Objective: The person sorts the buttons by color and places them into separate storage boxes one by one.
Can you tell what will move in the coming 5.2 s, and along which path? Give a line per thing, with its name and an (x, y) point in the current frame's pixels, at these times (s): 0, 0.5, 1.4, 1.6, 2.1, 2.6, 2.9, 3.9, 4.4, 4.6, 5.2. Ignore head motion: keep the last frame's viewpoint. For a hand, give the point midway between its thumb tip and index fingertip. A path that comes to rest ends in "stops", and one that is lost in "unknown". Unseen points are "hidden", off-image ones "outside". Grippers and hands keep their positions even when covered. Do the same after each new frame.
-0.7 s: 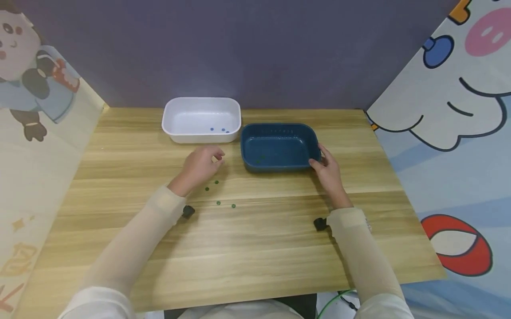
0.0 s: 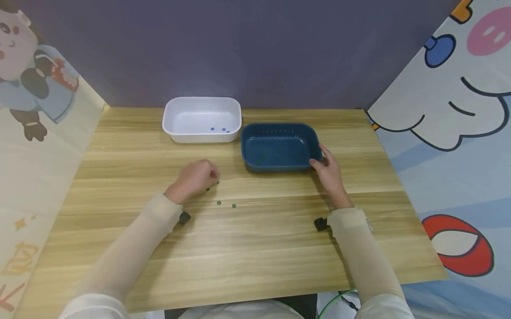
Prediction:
small green button: (218, 183) (217, 182) hidden hidden (228, 171) (234, 162) (238, 158) (248, 153) hidden hidden hidden
left hand: (218, 180) (219, 182) (218, 184) (221, 180) (227, 172) (234, 163) (239, 159) (250, 154) (258, 150) (260, 148) (258, 144)

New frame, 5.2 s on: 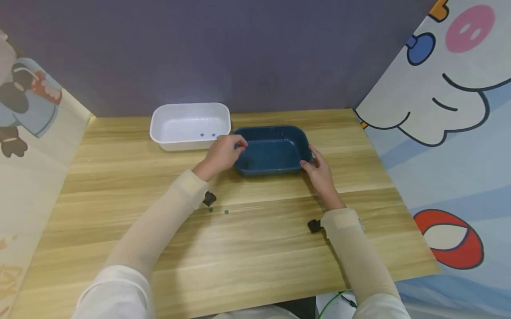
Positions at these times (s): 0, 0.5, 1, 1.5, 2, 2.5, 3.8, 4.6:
left hand: (247, 148) (233, 150) (217, 166) (207, 183) (203, 193) (199, 196) (200, 197) (197, 192)

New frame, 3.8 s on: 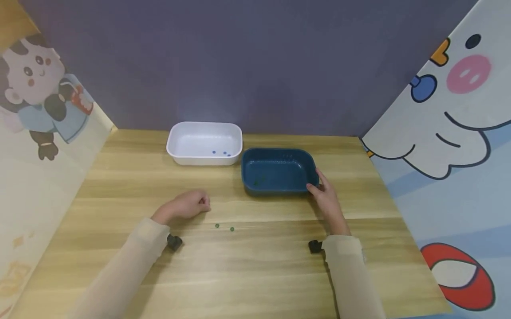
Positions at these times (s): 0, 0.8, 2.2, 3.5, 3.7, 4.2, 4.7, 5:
left hand: (208, 209) (206, 205) (228, 191) (256, 181) (258, 178) (253, 177) (246, 180) (243, 182)

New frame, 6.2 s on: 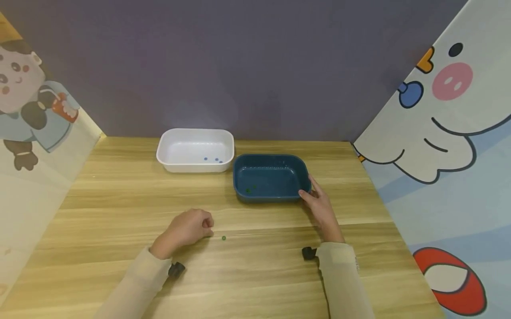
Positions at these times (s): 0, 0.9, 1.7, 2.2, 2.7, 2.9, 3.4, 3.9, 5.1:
small green button: hidden hidden hidden hidden hidden hidden (222, 201) (227, 199) (237, 191)
left hand: (213, 234) (209, 238) (208, 237) (211, 226) (215, 213) (217, 210) (223, 205) (229, 202) (238, 192)

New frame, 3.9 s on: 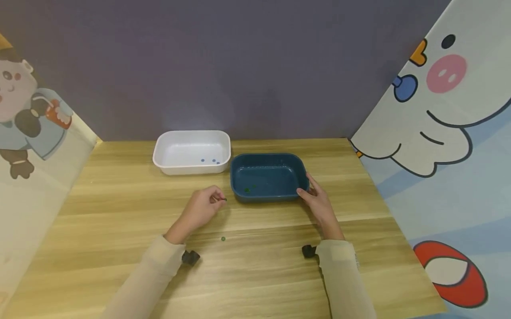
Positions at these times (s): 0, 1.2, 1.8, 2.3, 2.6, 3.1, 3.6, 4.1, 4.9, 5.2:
small green button: (224, 199) (234, 191) hidden hidden hidden hidden hidden hidden hidden hidden
left hand: (226, 203) (235, 192) (243, 189) (243, 188) (240, 189) (231, 203) (226, 217) (225, 231) (224, 240) (224, 239)

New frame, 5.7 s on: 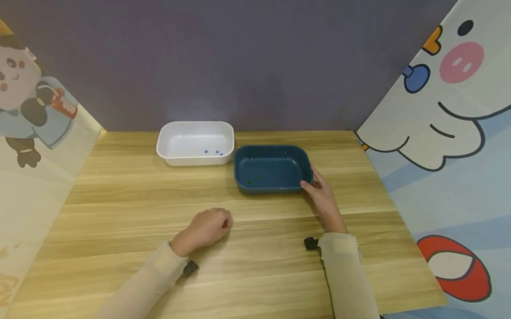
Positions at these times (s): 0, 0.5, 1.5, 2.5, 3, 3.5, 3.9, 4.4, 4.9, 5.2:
small green button: (233, 222) (238, 217) (247, 202) (254, 183) (257, 176) hidden hidden hidden hidden hidden
left hand: (229, 230) (237, 220) (249, 205) (256, 184) (258, 177) (259, 174) (260, 174) (253, 177) (243, 177) (245, 181)

